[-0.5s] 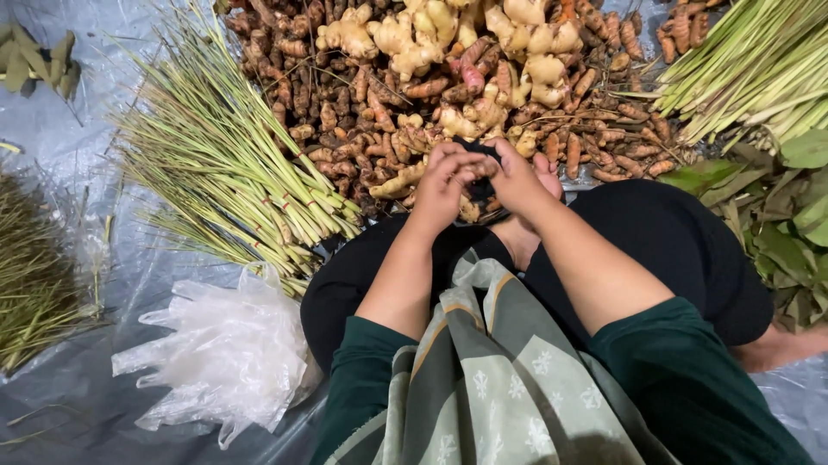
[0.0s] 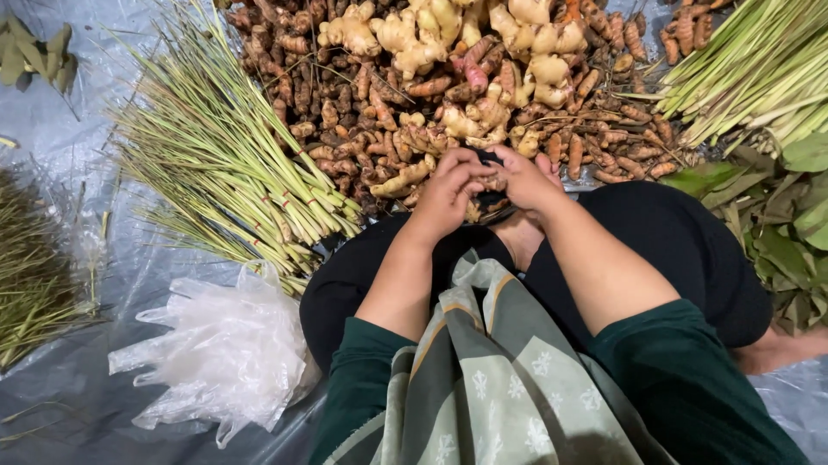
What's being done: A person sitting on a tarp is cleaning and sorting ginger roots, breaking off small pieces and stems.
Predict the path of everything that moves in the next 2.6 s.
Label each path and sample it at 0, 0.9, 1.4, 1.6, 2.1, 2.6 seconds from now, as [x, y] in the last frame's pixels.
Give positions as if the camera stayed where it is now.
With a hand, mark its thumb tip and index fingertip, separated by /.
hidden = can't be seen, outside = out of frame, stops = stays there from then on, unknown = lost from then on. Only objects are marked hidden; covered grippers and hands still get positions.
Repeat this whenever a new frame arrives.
black cloth: [489, 159] [463, 158] [470, 158] [517, 132] [482, 158] [479, 165]
small brown root piece: [489, 180] hidden hidden [485, 164] [473, 185] hidden
left hand: [484, 182]/[494, 172] [480, 185]/[470, 160] [479, 186]/[471, 162] [480, 178]/[474, 146] [479, 187]/[481, 172] [473, 178]/[486, 175]
right hand: [489, 164]/[480, 153] [479, 163]/[474, 160] [499, 159]/[483, 160] [526, 129]/[533, 118] [496, 146]/[490, 152] [491, 157]/[480, 155]

